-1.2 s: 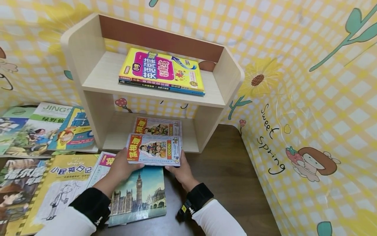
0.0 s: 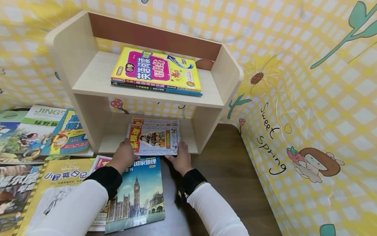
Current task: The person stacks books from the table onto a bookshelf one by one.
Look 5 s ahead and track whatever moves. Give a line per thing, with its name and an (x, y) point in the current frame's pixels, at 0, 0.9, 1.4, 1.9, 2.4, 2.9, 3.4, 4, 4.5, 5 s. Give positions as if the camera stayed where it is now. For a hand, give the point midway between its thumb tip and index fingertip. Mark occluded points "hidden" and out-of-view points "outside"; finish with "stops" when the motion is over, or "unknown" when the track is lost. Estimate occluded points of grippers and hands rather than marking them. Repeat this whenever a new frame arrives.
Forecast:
white book with red title banner: (153, 140) (155, 133) (155, 132) (155, 132) (154, 135) stops
blue book with Big Ben cover: (136, 191) (136, 191) (136, 191) (136, 191) (136, 191) (136, 191) (136, 191) (137, 189) (139, 187) (145, 186)
left hand: (128, 148) (131, 141) (135, 139) unknown
right hand: (169, 147) (169, 140) (169, 140) (168, 142) (173, 156) (168, 176) (165, 190) (167, 194) (171, 193) (172, 185)

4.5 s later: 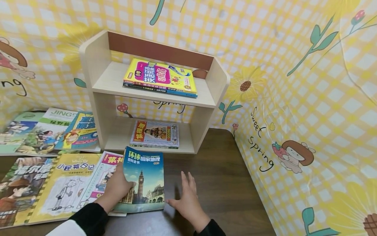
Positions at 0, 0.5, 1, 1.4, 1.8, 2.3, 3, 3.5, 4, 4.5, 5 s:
blue book with Big Ben cover: (141, 180) (146, 178) (149, 173) (142, 170) (130, 173) (130, 183) (145, 193) (148, 187) (149, 171) (146, 153) (144, 147)
left hand: (124, 171) (129, 166) (129, 160) (118, 160) (105, 165) (94, 165) (112, 175) (115, 176) (115, 168) (109, 157) (105, 154)
right hand: (170, 183) (171, 177) (164, 176) (159, 175) (147, 174) (152, 175) (167, 180) (171, 170) (182, 150) (182, 149) (174, 157)

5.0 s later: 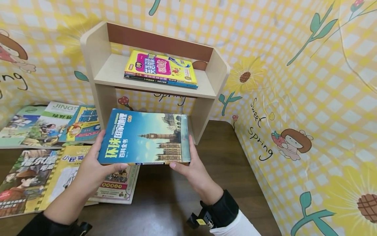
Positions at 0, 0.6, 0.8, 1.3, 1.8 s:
blue book with Big Ben cover: (146, 137) (151, 111) (153, 96) (155, 80) (160, 73)
left hand: (110, 143) (113, 117) (117, 102) (123, 81) (130, 72)
right hand: (176, 146) (183, 124) (184, 110) (182, 91) (184, 85)

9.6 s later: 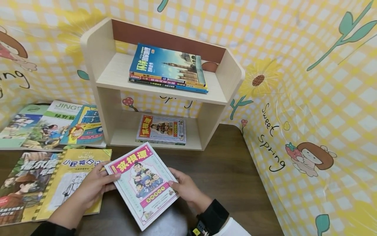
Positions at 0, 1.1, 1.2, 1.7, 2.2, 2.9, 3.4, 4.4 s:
white book with pink title banner: (144, 184) (159, 177) (159, 176) (160, 169) (159, 163) (152, 150) (153, 144) (164, 140)
left hand: (113, 166) (129, 169) (129, 169) (132, 165) (130, 162) (121, 153) (120, 148) (139, 141)
right hand: (162, 173) (173, 160) (173, 159) (180, 146) (186, 143) (178, 154) (182, 151) (183, 146)

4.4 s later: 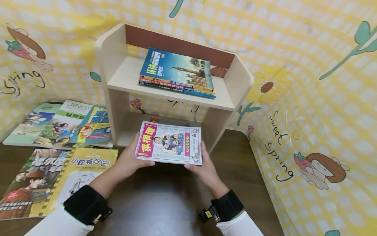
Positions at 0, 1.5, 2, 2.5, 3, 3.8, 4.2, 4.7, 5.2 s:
white book with pink title banner: (170, 143) (165, 140) (167, 134) (168, 131) stops
left hand: (145, 143) (142, 144) (146, 139) (147, 136) (148, 135) (146, 138) (123, 145) (76, 167) (70, 176)
right hand: (188, 151) (178, 149) (180, 144) (181, 141) (180, 139) (181, 143) (185, 166) unknown

